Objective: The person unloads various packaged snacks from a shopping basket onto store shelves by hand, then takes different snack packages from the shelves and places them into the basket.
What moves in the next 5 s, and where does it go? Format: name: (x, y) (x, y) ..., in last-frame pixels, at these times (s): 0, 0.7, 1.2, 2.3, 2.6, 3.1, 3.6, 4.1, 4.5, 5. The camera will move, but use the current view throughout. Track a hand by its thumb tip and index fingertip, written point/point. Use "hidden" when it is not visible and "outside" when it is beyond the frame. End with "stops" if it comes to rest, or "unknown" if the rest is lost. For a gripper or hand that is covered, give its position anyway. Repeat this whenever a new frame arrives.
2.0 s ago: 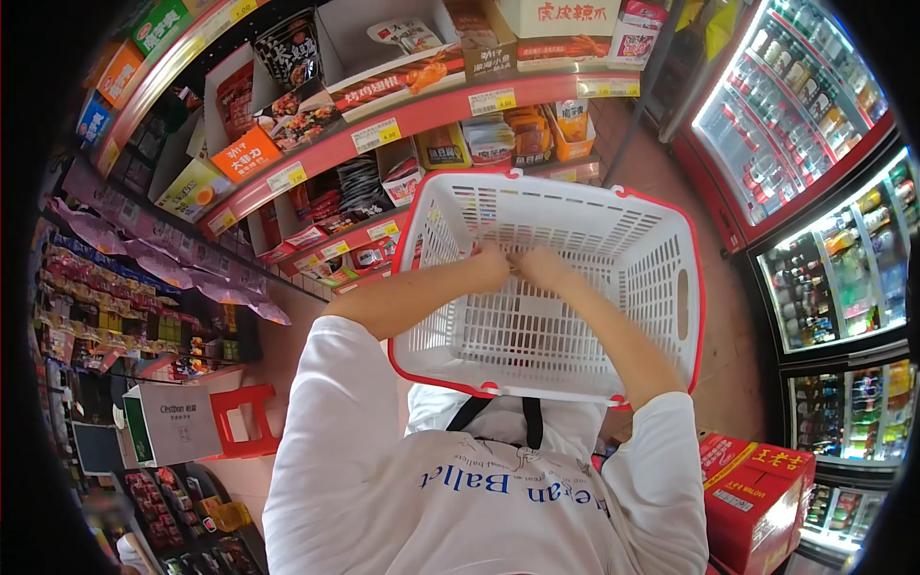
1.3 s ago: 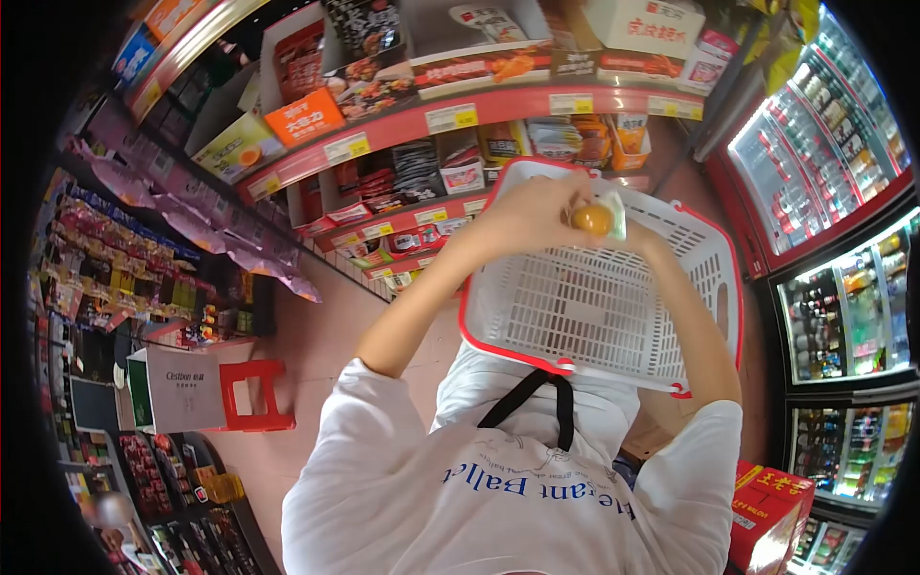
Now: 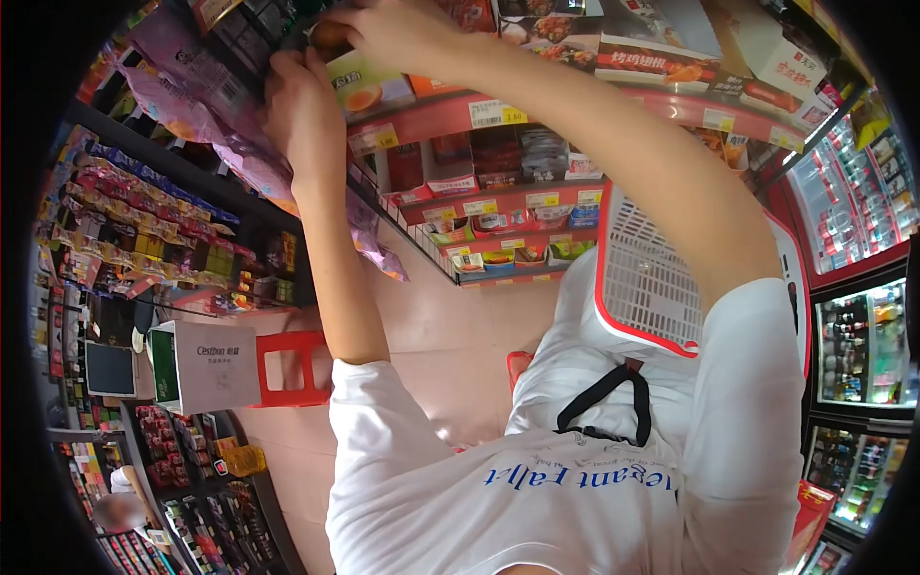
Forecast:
white shopping basket with red rim: (676, 280) (676, 280) (676, 280) (691, 305) (705, 300) stops
bunch of pink snack packets: (831, 94) (831, 94) (831, 94) (831, 94) (831, 94) (831, 94) (826, 91) (829, 94) (826, 97) (858, 101)
left hand: (316, 49)/(296, 61) (326, 58)/(318, 58) (564, 175)/(569, 173) (641, 268)/(634, 309) (639, 261)/(635, 307) (636, 258)/(633, 304) (635, 256)/(634, 301) (634, 255)/(636, 298) (672, 261)/(663, 274) (815, 163)/(823, 122)
right hand: (358, 27)/(337, 10) (404, 144)/(378, 112) (705, 251)/(698, 233) (665, 383)/(657, 377) (652, 373)/(645, 381) (820, 123)/(816, 107) (837, 101)/(835, 85) (833, 102)/(835, 90) (826, 101)/(825, 88) unknown

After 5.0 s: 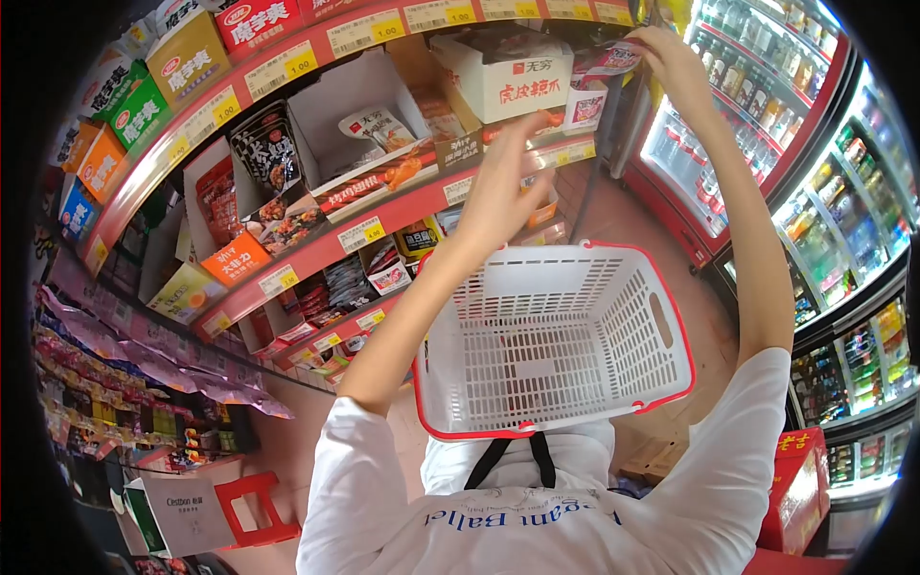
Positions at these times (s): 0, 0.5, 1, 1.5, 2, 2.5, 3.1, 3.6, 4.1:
bunch of pink snack packets: (612, 59) (593, 198) (489, 320) (467, 360) stops
cream and red chicken feet packets: (513, 43) (513, 43) (513, 43) (513, 43) (513, 43) (513, 43) (514, 46) (516, 43) (555, 73)
left hand: (554, 176)/(544, 126) (586, 221)/(573, 191) (494, 340)/(480, 329) (467, 359)/(452, 347) (478, 364)/(471, 353) (493, 350)/(489, 344) (492, 333)/(491, 331) (507, 333)/(508, 329) (514, 291)/(518, 283)
right hand: (639, 49)/(632, 34) (611, 194)/(613, 175) (499, 320)/(490, 311) (466, 352)/(469, 337) (499, 322)/(499, 313) (523, 139)/(517, 120) (507, 53)/(517, 38) (540, 4)/(547, 5) (580, 79)/(577, 69)

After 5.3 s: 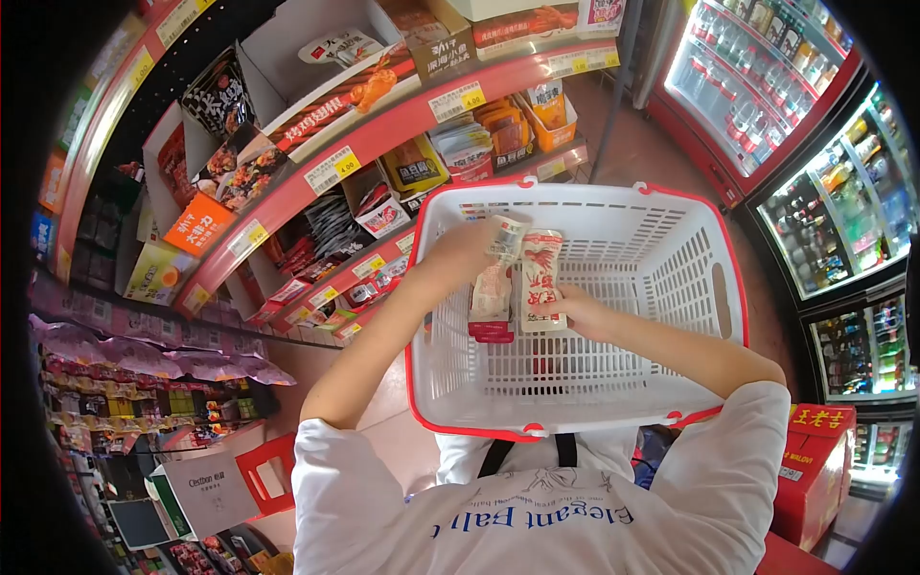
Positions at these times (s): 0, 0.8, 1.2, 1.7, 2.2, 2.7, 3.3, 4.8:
cream and red chicken feet packets: (523, 277) (535, 277) (538, 281) (543, 302) (537, 303) (521, 299) stops
silver and orange fish snack packets: (422, 26) (422, 26) (422, 26) (422, 26) (422, 26) (422, 26) (434, 33) (443, 70)
left hand: (495, 259)/(495, 237) (515, 272)/(510, 253) (507, 261)/(492, 247) (506, 263)/(492, 251) (506, 274)/(493, 261) (508, 247)/(505, 239) (490, 232)/(491, 224) (440, 171)/(361, 124)
right hand: (531, 314)/(523, 299) (532, 317)/(523, 292) (539, 322)/(538, 297) (543, 330)/(555, 305) (541, 318)/(559, 297) (466, 32)/(448, 16) (446, 33)/(426, 32) (509, 84)/(480, 66)

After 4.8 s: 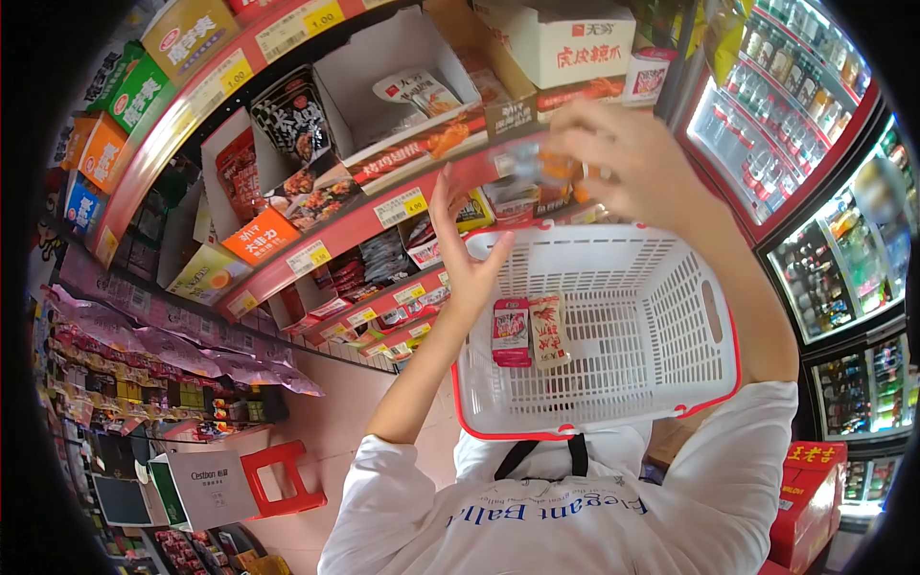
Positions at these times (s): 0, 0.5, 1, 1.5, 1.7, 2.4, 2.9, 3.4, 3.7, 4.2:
silver and orange fish snack packets: (543, 162) (566, 307) (536, 394) (536, 396) (533, 396) stops
white and clear chicken wing packets: (417, 93) (417, 93) (417, 93) (417, 93) (417, 93) (417, 93) (402, 94) (398, 119) (397, 120) (359, 86)
left hand: (508, 226)/(443, 175) (559, 309)/(555, 287) (525, 397)/(527, 376) (510, 396)/(515, 378) (511, 389)/(514, 374) (570, 335)/(584, 315) outside outside outside (414, 236)/(396, 192)
right hand: (580, 170)/(565, 156) (581, 300)/(575, 283) (553, 391)/(551, 374) (552, 407)/(558, 370) (552, 408)/(560, 369) (536, 326)/(528, 304) (426, 103)/(428, 87) (425, 132)/(412, 106) (426, 133)/(412, 101) (404, 94)/(389, 56)

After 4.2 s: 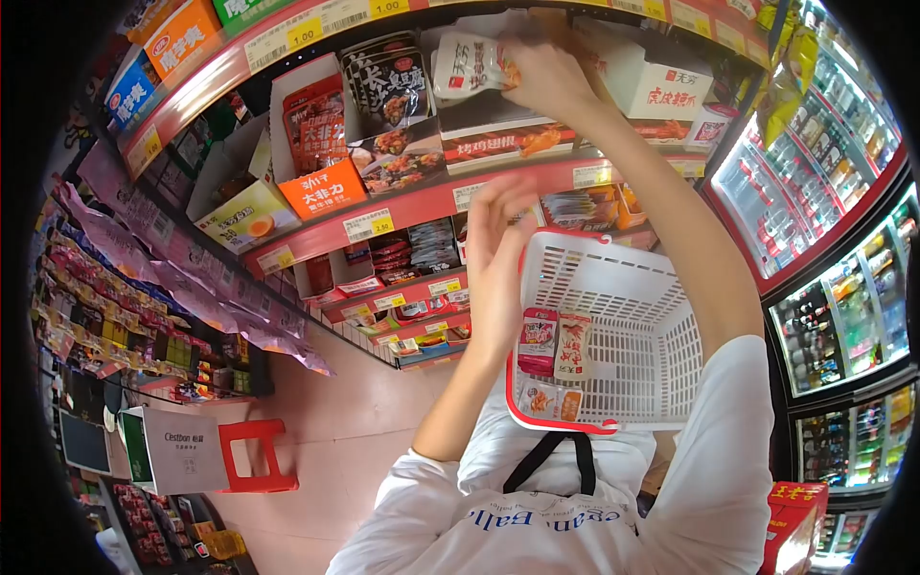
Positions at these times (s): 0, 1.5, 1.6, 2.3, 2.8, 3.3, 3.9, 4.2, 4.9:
white and clear chicken wing packets: (476, 66) (645, 333) (638, 340) (624, 348) (623, 352) (615, 354) stops
left hand: (530, 220)/(513, 174) (642, 344)/(643, 332) (630, 348)/(630, 338) (613, 357)/(607, 315) (610, 360)/(613, 334) (682, 316)/(689, 301) (403, 159)/(393, 132) stops
right hand: (508, 88)/(504, 48) (653, 343)/(643, 344) (647, 356)/(636, 351) (636, 359)/(625, 346) (640, 359)/(645, 347) (623, 357)/(625, 339) (479, 146)/(466, 114) (400, 86)/(399, 39) (400, 100)/(396, 63)

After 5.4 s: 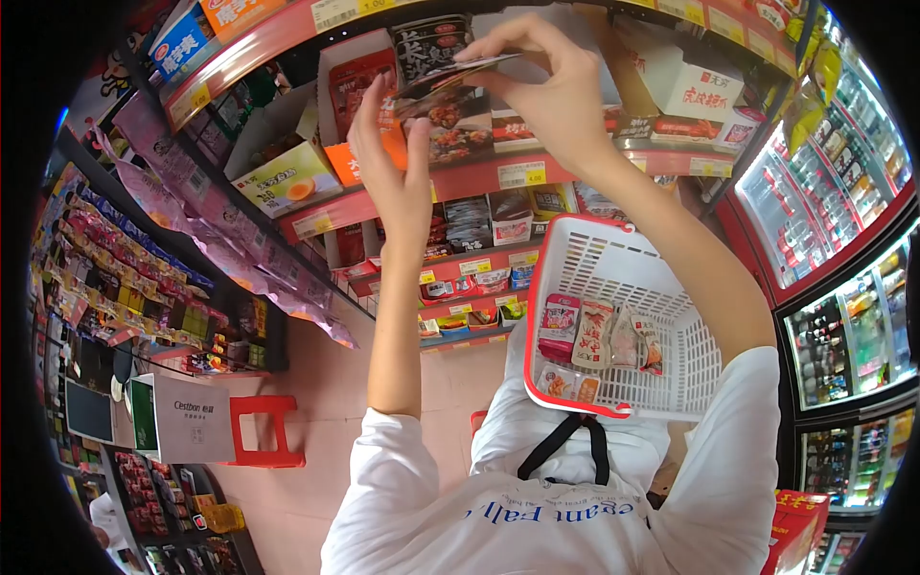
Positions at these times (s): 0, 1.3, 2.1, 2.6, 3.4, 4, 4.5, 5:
black tofu snack packets: (446, 81) (639, 382) (623, 386) stops
red snack packet: (356, 91) (356, 91) (356, 91) (356, 91) (372, 92) (373, 92) (374, 91) (375, 85)
left hand: (423, 120)/(385, 94) (625, 334)/(619, 319) (610, 339)/(607, 322) (620, 331)/(621, 317) (340, 79)/(344, 55) (361, 90)/(363, 58) (365, 97)/(364, 62) (380, 109)/(380, 55)
right hand: (478, 76)/(484, 46) (643, 384)/(633, 366) (626, 390)/(614, 360) (624, 355)/(622, 335) (555, 300)/(554, 291) (487, 118)/(472, 88) (504, 145)/(468, 101) (504, 139)/(471, 98)

